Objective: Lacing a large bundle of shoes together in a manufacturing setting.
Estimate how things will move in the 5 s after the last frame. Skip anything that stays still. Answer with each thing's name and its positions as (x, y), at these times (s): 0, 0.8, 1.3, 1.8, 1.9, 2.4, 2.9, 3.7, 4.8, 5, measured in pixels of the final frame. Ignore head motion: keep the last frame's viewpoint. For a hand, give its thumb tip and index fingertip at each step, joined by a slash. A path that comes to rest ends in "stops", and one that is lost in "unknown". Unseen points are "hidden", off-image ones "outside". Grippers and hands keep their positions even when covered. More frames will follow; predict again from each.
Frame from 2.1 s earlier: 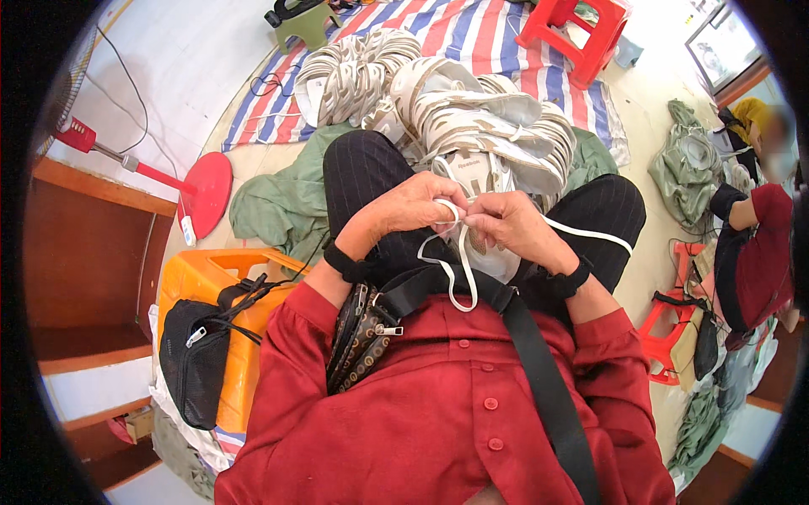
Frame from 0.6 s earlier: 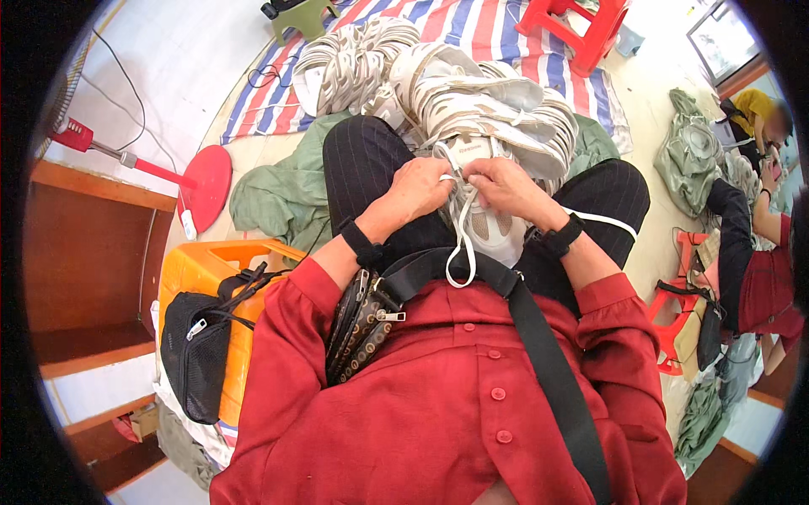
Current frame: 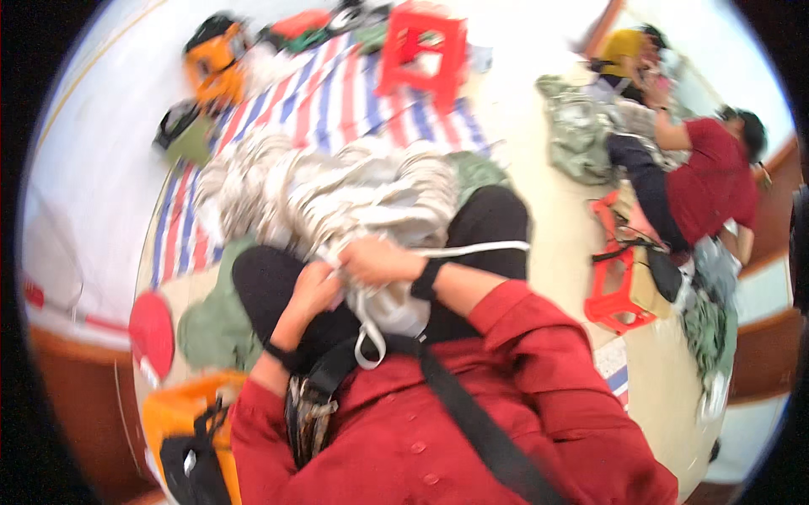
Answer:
white flat shoelace: (362, 307) (355, 297) (354, 295) (356, 294) (356, 293) (357, 293) (365, 298) (387, 246) (370, 260) (370, 261)
left hand: (338, 279)/(339, 290) (335, 283)/(338, 290) (334, 283)/(340, 286) (335, 280)/(336, 287) (335, 281)/(337, 289) (337, 276)/(340, 281) (342, 264)/(336, 271) (340, 254)/(341, 255) (347, 263)/(347, 260) (347, 263)/(350, 257)
right hand: (354, 270)/(351, 270) (350, 268)/(349, 274) (348, 267)/(352, 273) (348, 264)/(348, 268) (350, 268)/(348, 273) (352, 267)/(350, 270) (351, 271)/(350, 265) (460, 186)/(451, 175) (393, 249)/(394, 241) (389, 245)/(391, 239)

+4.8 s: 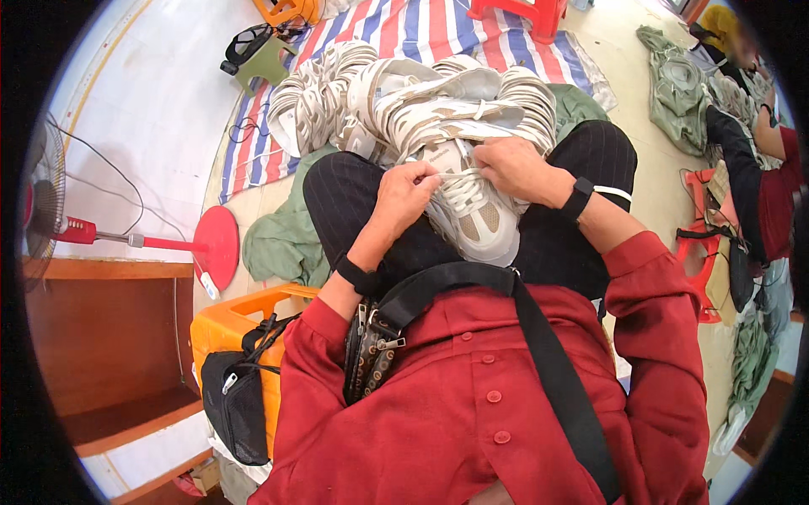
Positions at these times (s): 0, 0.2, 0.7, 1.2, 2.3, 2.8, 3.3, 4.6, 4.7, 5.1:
white flat shoelace: (460, 181) (459, 182) (466, 183) (467, 178) (469, 179) (516, 177) (570, 165) (488, 182) (490, 185) (492, 191)
left hand: (434, 181)/(434, 178) (433, 181)/(437, 175) (447, 206)/(461, 199) (437, 194)/(452, 177) (429, 176)/(438, 170) (448, 171)/(455, 167) (456, 180)/(465, 173) (461, 166)/(471, 163) (463, 168)/(473, 167) (473, 174)/(476, 181)
right hand: (486, 172)/(488, 163) (483, 167)/(486, 161) (480, 158)/(480, 156) (501, 139)/(496, 134) (510, 191)/(507, 178) (610, 170)/(607, 160) (745, 152)/(741, 137) (492, 169)/(490, 165) (492, 170)/(490, 166) (492, 164)/(490, 159)

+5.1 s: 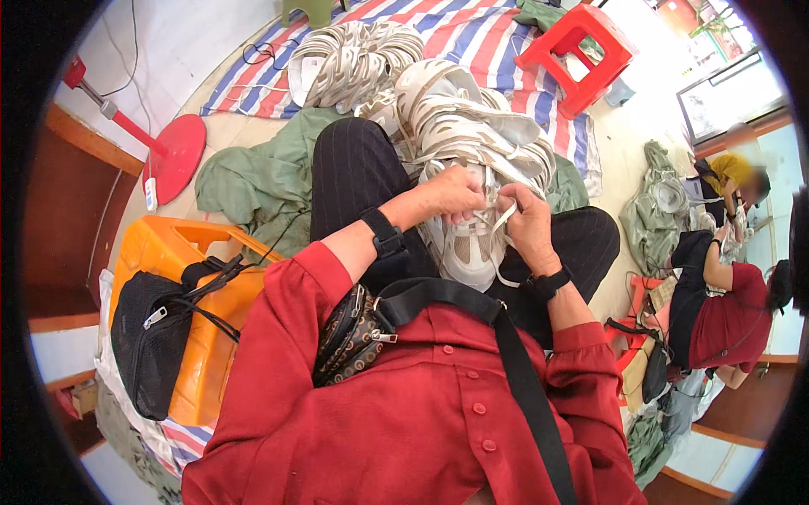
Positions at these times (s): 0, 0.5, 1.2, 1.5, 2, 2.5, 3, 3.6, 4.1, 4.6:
white and beige shoe upper: (469, 234) (469, 235) (473, 230) (461, 231) (456, 227) (457, 227) (467, 228) (462, 227) (458, 222) (465, 222)
white flat shoelace: (490, 223) (487, 222) (481, 212) (469, 207) (463, 202) (460, 200) (468, 190) (456, 193) (440, 196) (437, 175)
left hand: (481, 202)/(479, 209) (488, 174)/(487, 182) (480, 196)/(490, 197) (457, 200)/(467, 196) (460, 197)/(461, 200) (454, 190)/(455, 189) (454, 189)/(456, 190) (449, 187)/(451, 183) (422, 172)/(420, 171) (323, 125)/(319, 131)
right hand: (502, 201)/(502, 196) (500, 205)/(501, 201) (497, 205)/(493, 191) (482, 194)/(483, 194) (479, 194)/(478, 192) (474, 199)/(476, 193) (485, 179)/(484, 169) (468, 170)/(468, 171) (471, 164)/(463, 155) (493, 162)/(481, 171)

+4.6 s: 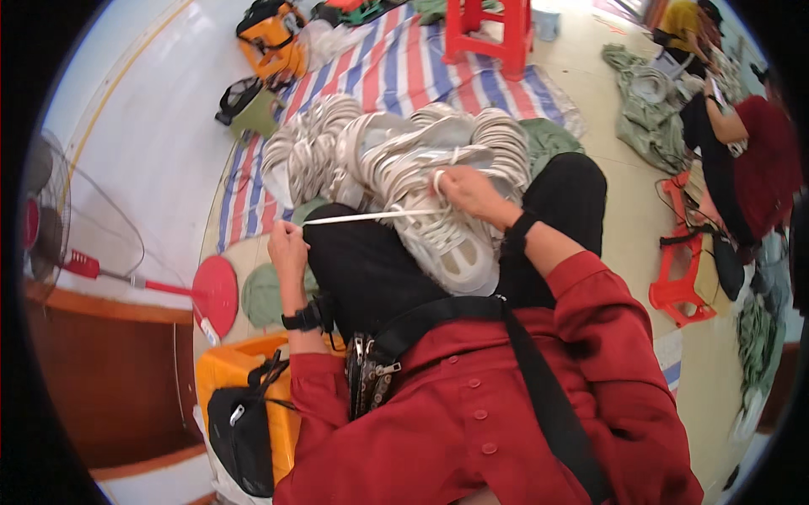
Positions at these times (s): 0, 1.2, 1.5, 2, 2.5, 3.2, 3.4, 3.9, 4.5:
white and beige shoe upper: (447, 240) (444, 242) (439, 245) (435, 245) (437, 247) (430, 249) (432, 248) (434, 246) (438, 231)
white flat shoelace: (404, 215) (449, 209) (444, 212) (400, 222) (380, 230) (393, 231) (405, 227) (416, 225) (426, 215)
left hand: (299, 227)/(300, 232) (412, 221)/(411, 217) (397, 223)/(393, 220) (310, 234)/(307, 234) (282, 273)/(282, 276) (319, 217)/(315, 206) (385, 237)/(385, 222) (381, 236)/(381, 238) (379, 240)/(379, 240)
right hand: (438, 177)/(436, 189) (490, 156)/(486, 170) (490, 159)/(483, 172) (453, 197)/(456, 202) (452, 216)/(454, 210) (433, 221)/(428, 212) (431, 219)/(429, 213) (451, 185)/(448, 182) (479, 162)/(481, 159)

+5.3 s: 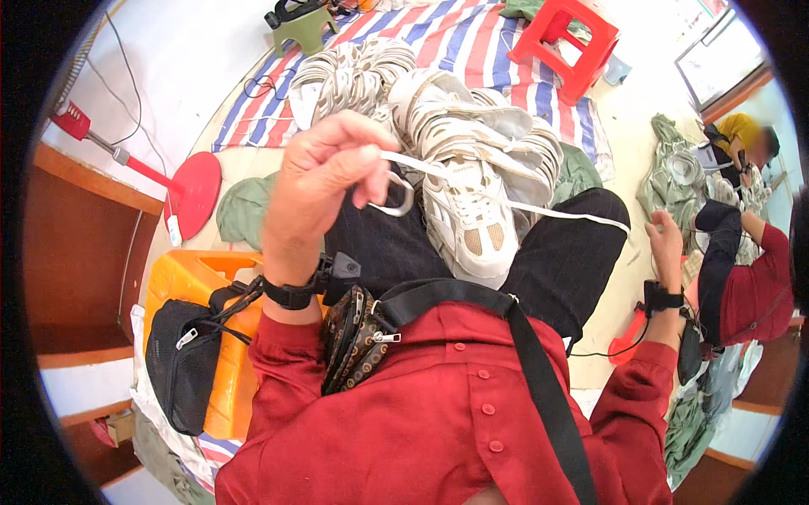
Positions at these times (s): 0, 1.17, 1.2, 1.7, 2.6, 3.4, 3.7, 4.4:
white flat shoelace: (470, 189) (509, 199) (509, 200) (477, 216) (472, 207) (474, 210) (475, 210) (466, 212)
left hand: (371, 149)/(391, 144) (437, 187)/(442, 189) (437, 187)/(443, 189) (475, 196)/(478, 193) (452, 178)/(443, 165) (456, 170)/(447, 166) stops
right hand: (652, 223)/(656, 215) (623, 203)/(613, 211) (621, 204)/(612, 211) (487, 199)/(480, 190) (486, 191)/(491, 188) (490, 196)/(490, 192) (490, 200)/(487, 194) (480, 195)/(475, 190)

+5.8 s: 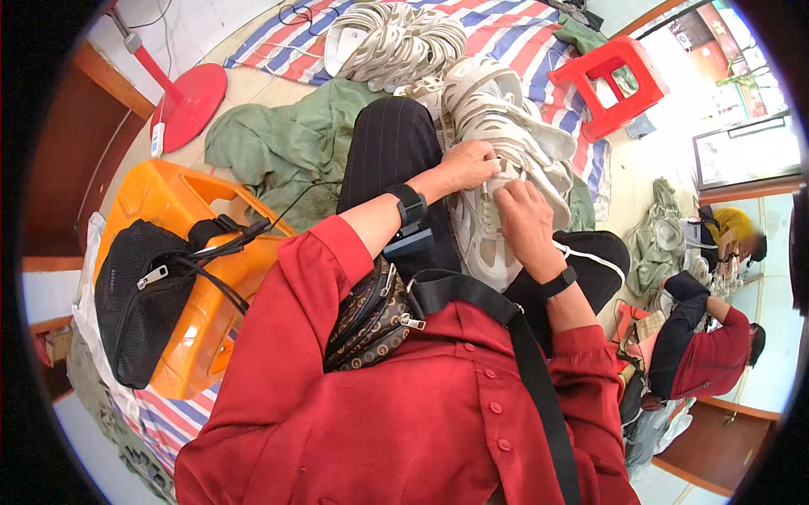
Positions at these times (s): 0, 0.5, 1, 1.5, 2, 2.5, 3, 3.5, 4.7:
white flat shoelace: (489, 212) (485, 210) (490, 215) (484, 216) (482, 213) (483, 217) (480, 215) (516, 220) (523, 219)
left hand: (497, 169)/(488, 165) (496, 170)/(488, 165) (492, 171)/(486, 164) (492, 169)/(486, 165) (492, 169)/(484, 167) (490, 168)/(485, 166) (490, 169)/(485, 167) (487, 165)/(479, 154) (475, 203)/(466, 195)
right hand: (505, 201)/(505, 197) (496, 206)/(497, 198) (497, 203)/(495, 193) (499, 206)/(494, 198) (494, 206)/(492, 201) (494, 202)/(492, 197) (491, 201)/(490, 194) (443, 255)/(445, 246) (567, 222)/(565, 221)

